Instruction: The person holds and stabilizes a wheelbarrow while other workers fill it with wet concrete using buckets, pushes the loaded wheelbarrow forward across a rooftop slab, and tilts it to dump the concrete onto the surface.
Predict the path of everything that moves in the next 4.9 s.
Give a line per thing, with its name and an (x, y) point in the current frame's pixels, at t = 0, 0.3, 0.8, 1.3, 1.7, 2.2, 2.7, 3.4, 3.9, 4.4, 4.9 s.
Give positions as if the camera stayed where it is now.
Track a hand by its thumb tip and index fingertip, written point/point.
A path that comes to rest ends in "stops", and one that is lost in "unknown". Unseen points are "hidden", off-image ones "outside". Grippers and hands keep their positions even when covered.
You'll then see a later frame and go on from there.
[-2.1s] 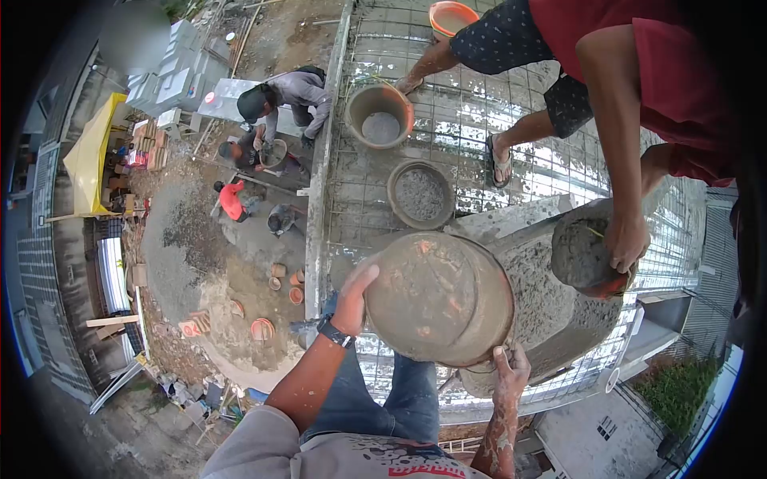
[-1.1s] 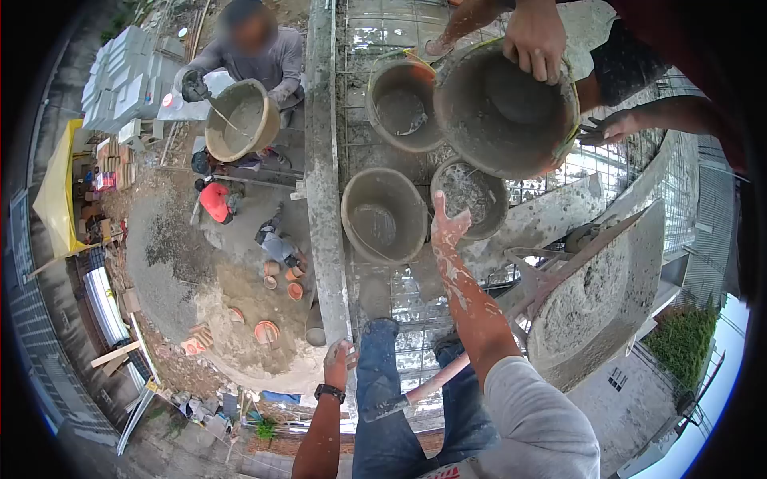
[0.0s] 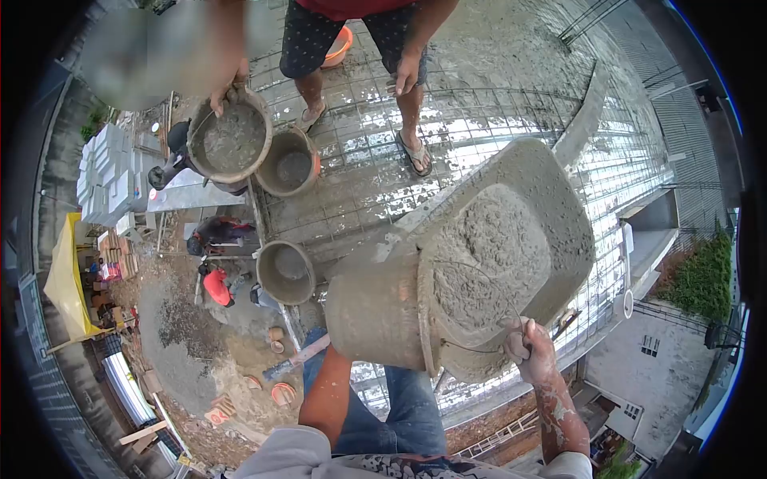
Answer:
cement-coated bucket: (381, 307) (447, 314) (502, 325) (368, 301) (281, 266) (290, 279) (290, 279) hidden hidden hidden hidden
stack of cement-coated buckets: hidden hidden hidden hidden hidden hidden hidden (296, 164) (296, 164) (296, 164) (292, 201)
wheelbarrow: (497, 251) (497, 251) (497, 251) (497, 251) (497, 251) (497, 251) (497, 251) (495, 266) (494, 285) (457, 261) (457, 261)
left hand: (339, 298)/(361, 292) (406, 318)/(412, 310) (496, 338)/(479, 318) (281, 304)/(295, 297) (227, 302)/(248, 301) (263, 298)/(269, 305) (274, 313)/(258, 311) (362, 358)/(334, 342) (265, 413)/(265, 405) (229, 395)/(238, 388) (321, 435)/(331, 438)
right hand: (530, 320)/(501, 327) (514, 321)/(516, 313) (531, 357)/(525, 352) (401, 324)/(414, 333) (259, 296)/(260, 289) (284, 316)/(291, 300) (424, 346)/(431, 344) (487, 394)/(484, 397) (454, 402)/(455, 402) (355, 367)/(363, 363) (293, 222)/(309, 223)

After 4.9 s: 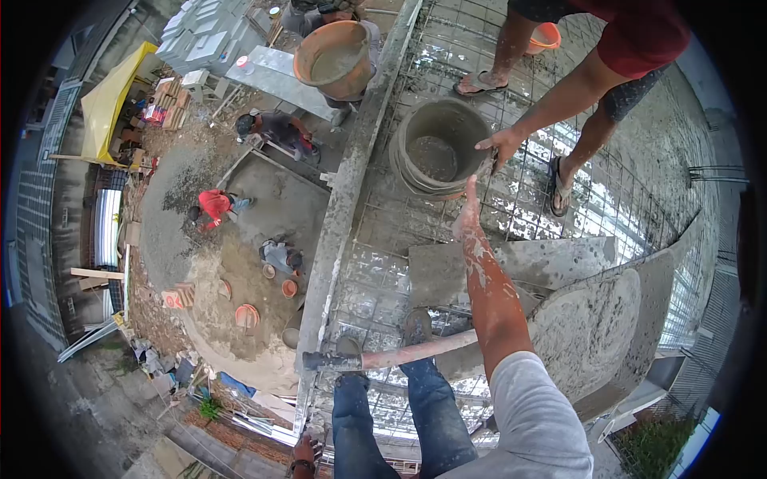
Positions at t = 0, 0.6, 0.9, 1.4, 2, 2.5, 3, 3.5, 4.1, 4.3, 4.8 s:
stack of cement-coated buckets: (440, 148) (445, 151) (446, 193) (445, 213) (443, 212) (458, 201) (443, 204) (393, 209) (148, 333) (146, 371) (267, 278)
left hand: (305, 432)/(311, 436) (314, 415)/(318, 415) (314, 420)/(316, 420) (309, 390)/(313, 391) (314, 380)/(314, 376) (295, 353)/(299, 349) (374, 267)/(357, 243) (278, 443)/(280, 428) (254, 478)/(261, 471) outside (274, 472)/(279, 466)
right hand: (471, 177)/(467, 189) (449, 183)/(442, 185) (449, 224)/(440, 225) (444, 248)/(440, 246) (448, 247)/(445, 245) (457, 241)/(447, 239) (448, 241)/(438, 238) (380, 279)/(377, 270) (136, 417)/(143, 407) (157, 416)/(173, 414) (241, 424)/(247, 422)

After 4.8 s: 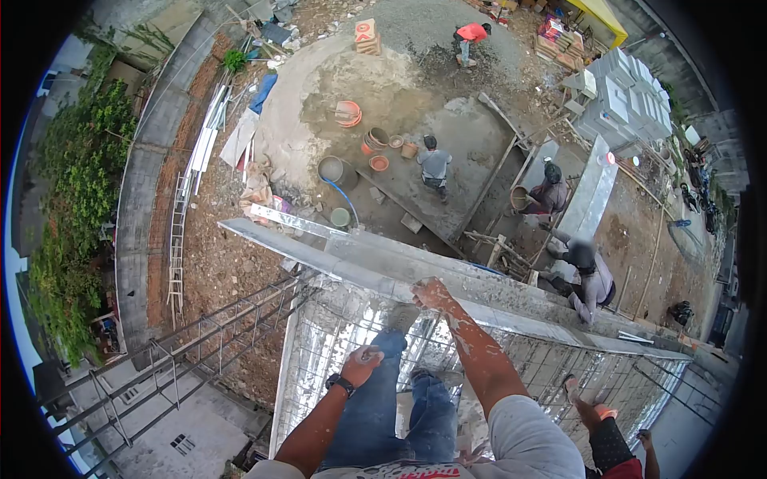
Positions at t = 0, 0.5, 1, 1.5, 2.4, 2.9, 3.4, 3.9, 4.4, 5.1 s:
left hand: (381, 357)/(377, 349) (396, 343)/(387, 336) (468, 361)/(453, 337) (529, 448)/(524, 425) (510, 423)/(532, 409) (508, 415)/(528, 398) (508, 413)/(524, 400) (511, 405)/(526, 396) (516, 417)/(526, 404) (524, 415)/(526, 407)
right hand: (412, 289)/(414, 295) (486, 372)/(484, 377) (493, 441)/(485, 440) outside (368, 448)/(352, 443) (376, 432)/(356, 425) (377, 438)/(360, 431) (373, 428)/(359, 421) (363, 412)/(355, 411) (377, 430)/(373, 425)

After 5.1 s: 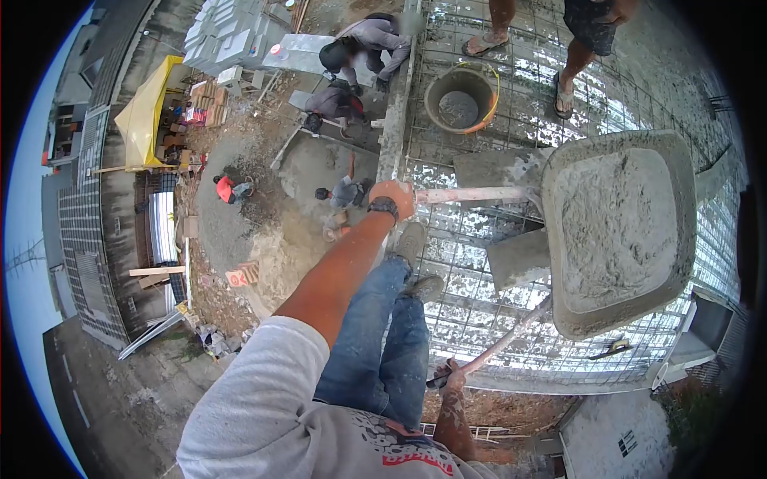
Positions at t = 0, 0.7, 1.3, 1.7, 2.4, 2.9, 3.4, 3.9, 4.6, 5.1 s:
wheelbarrow: (617, 234) (604, 232) (608, 234) (606, 234) (572, 239) (568, 238) (588, 228) (591, 227) (595, 224) (607, 225)

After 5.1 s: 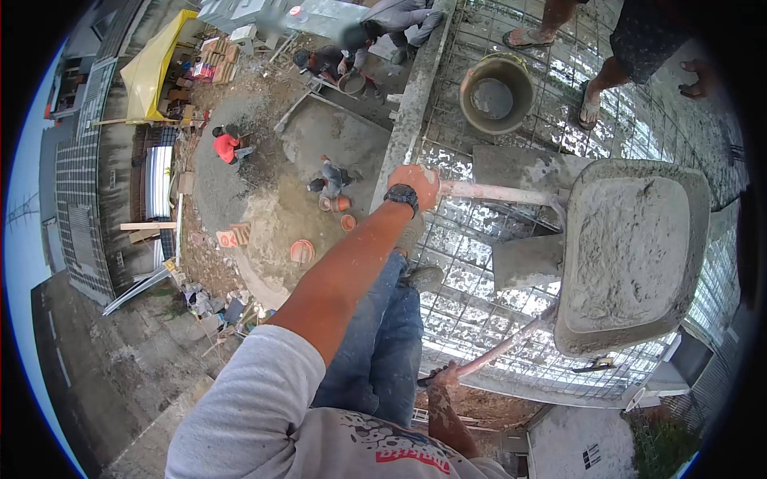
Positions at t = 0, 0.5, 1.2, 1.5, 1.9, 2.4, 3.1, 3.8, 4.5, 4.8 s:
wheelbarrow: (629, 255) (632, 262) (640, 259) (642, 261) (644, 260) (639, 262) (639, 264) (632, 249) (631, 259) (630, 262)
left hand: (433, 178)/(423, 181) (431, 188)/(419, 174) (438, 199)/(431, 176) (437, 199)/(433, 177) (433, 198)/(424, 169) (424, 200)/(421, 162) (426, 197)/(421, 170) (434, 206)/(428, 172) (432, 180)/(427, 179) (432, 184)/(429, 180)
right hand: (454, 361)/(446, 369) (451, 361)/(443, 368) (455, 364)/(449, 377) (455, 365)/(451, 376) (459, 368)/(454, 376) (454, 369)/(448, 380) (456, 370)/(449, 375) (435, 359)/(431, 364) (454, 359)/(445, 372) (453, 361)/(445, 376)

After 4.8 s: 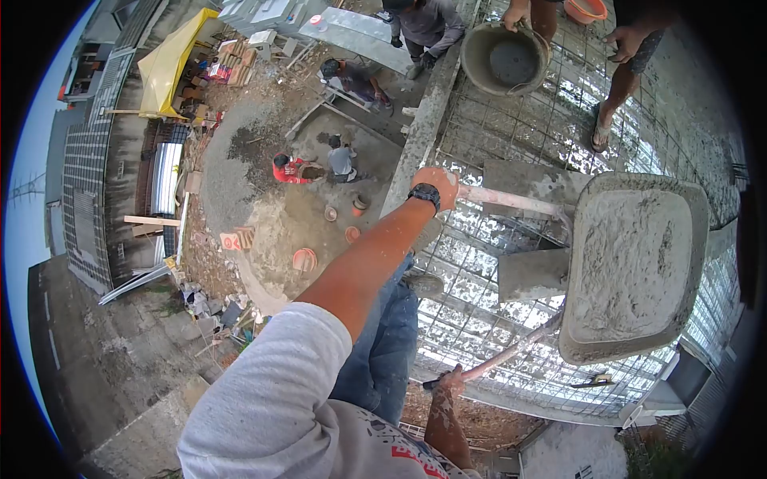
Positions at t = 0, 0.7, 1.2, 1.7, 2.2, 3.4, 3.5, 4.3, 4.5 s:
wheelbarrow: (632, 266) (636, 270) (636, 267) (636, 268) (635, 270) (617, 253) (615, 253) (636, 265) (635, 267)
left hand: (450, 186)/(447, 184) (448, 195)/(450, 177) (453, 197)/(446, 177) (458, 202)/(448, 177) (459, 202)/(451, 179) (450, 188)/(450, 185) stops

